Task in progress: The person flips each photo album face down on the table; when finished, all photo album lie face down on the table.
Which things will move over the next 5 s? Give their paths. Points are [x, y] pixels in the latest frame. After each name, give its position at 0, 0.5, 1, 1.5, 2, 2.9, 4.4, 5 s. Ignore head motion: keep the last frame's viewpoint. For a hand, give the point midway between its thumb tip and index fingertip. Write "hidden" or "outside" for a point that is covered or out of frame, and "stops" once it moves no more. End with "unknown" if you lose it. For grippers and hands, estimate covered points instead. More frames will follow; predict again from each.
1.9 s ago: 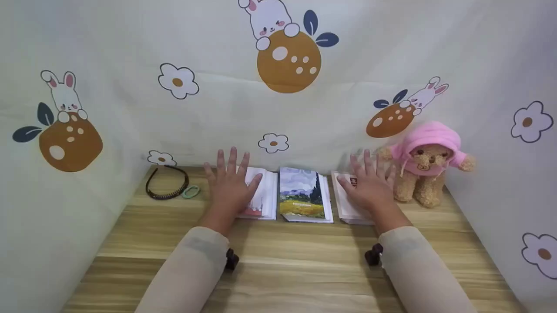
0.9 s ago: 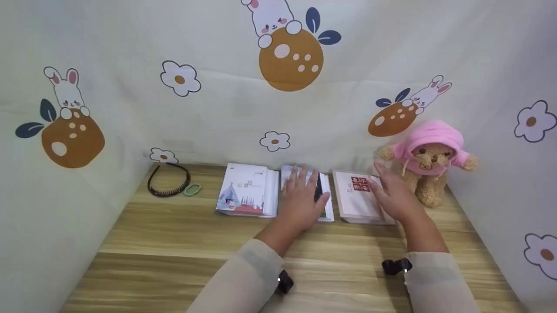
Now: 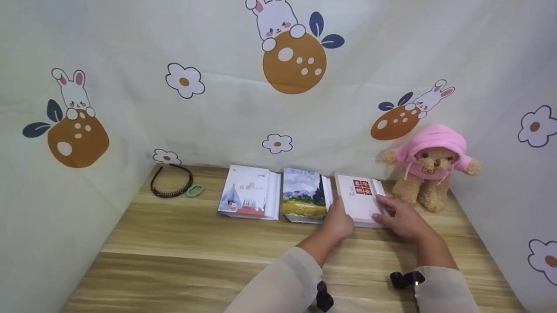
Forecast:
left hand: [339, 207] [338, 206] [343, 195] [355, 186] [358, 186] [360, 190] [357, 218] [352, 205]
right hand: [371, 207] [368, 210] [357, 203] [361, 184] [365, 182] [369, 184] [382, 203] [377, 195]

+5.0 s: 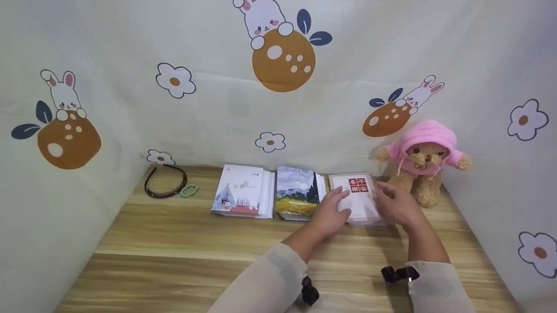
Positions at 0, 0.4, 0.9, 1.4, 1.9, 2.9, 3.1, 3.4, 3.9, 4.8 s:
left hand: [345, 202] [297, 183] [273, 183] [274, 195] [274, 195] [289, 183] [289, 184] [288, 183] [287, 182] [295, 201]
right hand: [370, 191] [343, 183] [314, 186] [308, 195] [304, 199] [299, 180] [301, 181] [302, 180] [302, 179] [312, 186]

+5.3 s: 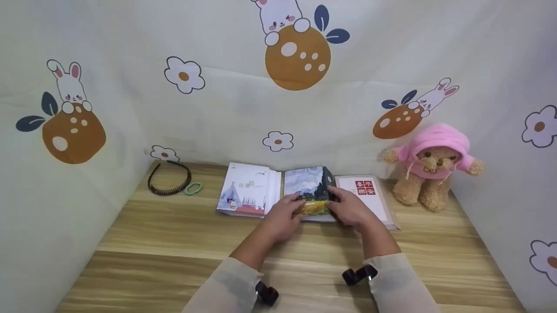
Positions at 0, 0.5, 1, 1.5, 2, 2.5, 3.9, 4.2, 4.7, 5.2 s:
white and blue photo album with tent illustration: [248, 190] [248, 190] [248, 190] [248, 190] [250, 190] [248, 183] [254, 182] [259, 183] [252, 183] [246, 188]
left hand: [302, 210] [301, 209] [284, 188] [235, 178] [222, 192] [224, 181] [246, 179] [248, 180] [251, 190] [250, 199]
right hand: [323, 196] [323, 196] [312, 184] [268, 190] [253, 197] [250, 194] [259, 177] [266, 177] [263, 185] [262, 193]

